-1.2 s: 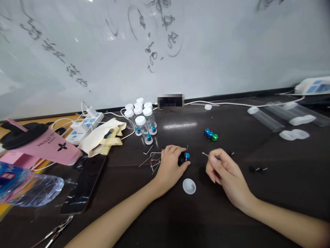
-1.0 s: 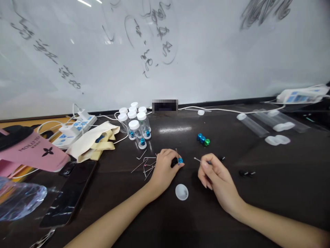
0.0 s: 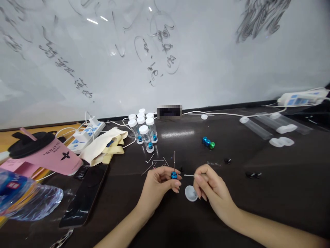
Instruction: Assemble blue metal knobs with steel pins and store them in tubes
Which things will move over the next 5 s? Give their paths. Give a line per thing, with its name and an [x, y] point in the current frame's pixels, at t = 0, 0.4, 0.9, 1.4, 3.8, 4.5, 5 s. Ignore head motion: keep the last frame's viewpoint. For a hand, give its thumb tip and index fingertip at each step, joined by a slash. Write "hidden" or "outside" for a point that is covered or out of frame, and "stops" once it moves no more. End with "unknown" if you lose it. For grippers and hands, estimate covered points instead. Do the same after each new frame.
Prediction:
blue metal knob with steel pin: [174, 176] [178, 178] [179, 180] [178, 182] [173, 177] [175, 182] [177, 182]
small steel hex key: [190, 176] [189, 177] [187, 181] [186, 183] [186, 180] [188, 185] [188, 186]
left hand: [182, 183]/[181, 174] [183, 182]/[182, 178] [186, 184]/[183, 180] [185, 185]/[183, 183] [178, 176]/[181, 182] [183, 181]/[185, 185] [185, 185]/[182, 183]
right hand: [196, 175]/[196, 182] [196, 177]/[197, 185] [195, 179]/[196, 189] [193, 185]/[194, 192] [193, 123]/[183, 120] [200, 191]/[193, 188] [200, 190]/[195, 192]

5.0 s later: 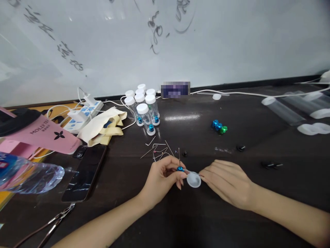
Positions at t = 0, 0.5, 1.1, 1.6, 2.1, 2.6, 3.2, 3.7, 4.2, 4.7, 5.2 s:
blue metal knob with steel pin: [180, 169] [180, 173] [179, 170] [182, 173] [179, 171] [181, 173] [180, 172] [181, 174] [182, 176] [178, 170] [182, 172]
left hand: [190, 174]/[186, 170] [189, 176]/[190, 175] [187, 171]/[187, 174] [191, 178]/[190, 175] [188, 173]/[188, 174] [190, 176]/[190, 177] [190, 176]/[189, 177] [190, 178]/[191, 179] [190, 177]/[191, 180] [189, 171]/[187, 174] [191, 176]/[190, 175]
right hand: [207, 179]/[200, 180] [204, 175]/[212, 189] [207, 177]/[197, 172] [210, 175]/[198, 174] [202, 182]/[194, 171] [209, 179]/[194, 173] [212, 181]/[196, 174] [209, 180]/[196, 176] [206, 181]/[193, 177] [205, 181]/[193, 171] [208, 179]/[195, 175]

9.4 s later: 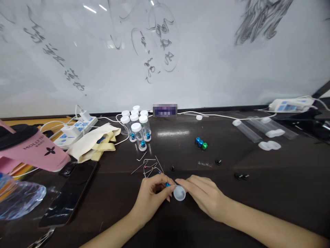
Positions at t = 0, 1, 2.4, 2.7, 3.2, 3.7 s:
blue metal knob with steel pin: [168, 185] [167, 184] [164, 180] [164, 180] [164, 180] [166, 184]
left hand: [176, 186]/[175, 189] [175, 185]/[175, 187] [173, 180]/[171, 183] [172, 179]/[171, 183] [172, 180]/[171, 183] [175, 187]/[175, 187]
right hand: [190, 190]/[178, 182] [187, 187]/[179, 185] [186, 186]/[177, 178] [185, 187]/[177, 178] [183, 187]/[176, 180] [180, 182]/[177, 186]

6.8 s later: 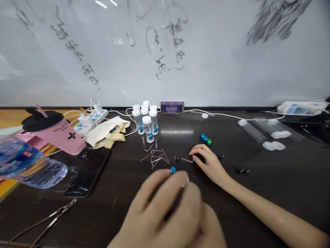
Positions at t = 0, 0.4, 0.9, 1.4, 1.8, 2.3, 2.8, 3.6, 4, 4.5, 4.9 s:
left hand: [184, 202]/[198, 200] [151, 158]/[151, 162] [153, 154]/[154, 156] [152, 149]/[153, 151] [150, 150]/[150, 154] [149, 154]/[150, 158] [145, 152]/[147, 156] [146, 157]/[147, 160] [146, 164]/[146, 166] [143, 161]/[143, 162] [141, 161]/[142, 162]
right hand: [195, 155]/[190, 155] [196, 152]/[191, 153] [194, 153]/[190, 153] [194, 155]/[189, 155] [193, 156]/[188, 157] [192, 157]/[187, 158] [191, 157]/[187, 159] stops

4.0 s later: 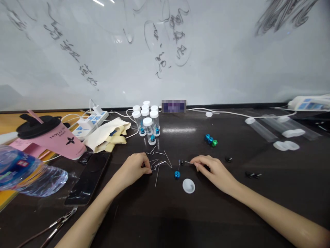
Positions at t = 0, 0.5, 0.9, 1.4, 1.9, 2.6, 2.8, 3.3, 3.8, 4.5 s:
blue metal knob with steel pin: [177, 175] [177, 175] [177, 175] [177, 175] [177, 175] [176, 173] [174, 165] [177, 156] [178, 164] [181, 167]
bunch of steel pins and hex keys: [159, 164] [156, 161] [156, 161] [157, 161] [159, 161] [154, 155] stops
left hand: [148, 169]/[148, 171] [145, 166]/[145, 167] [143, 166]/[144, 167] [145, 162]/[144, 163] [151, 159]/[150, 161] [180, 177]/[179, 173] [176, 168]/[177, 168] [179, 158]/[179, 154] [177, 162]/[177, 161] [180, 167]/[180, 165]
right hand: [196, 163]/[191, 165] [195, 163]/[190, 165] [195, 163]/[190, 166] [195, 164]/[190, 166] [195, 163]/[190, 162] [192, 163]/[187, 159] [186, 163]/[182, 160] [190, 162]/[189, 165] [195, 163]/[184, 154] [192, 170]/[189, 166]

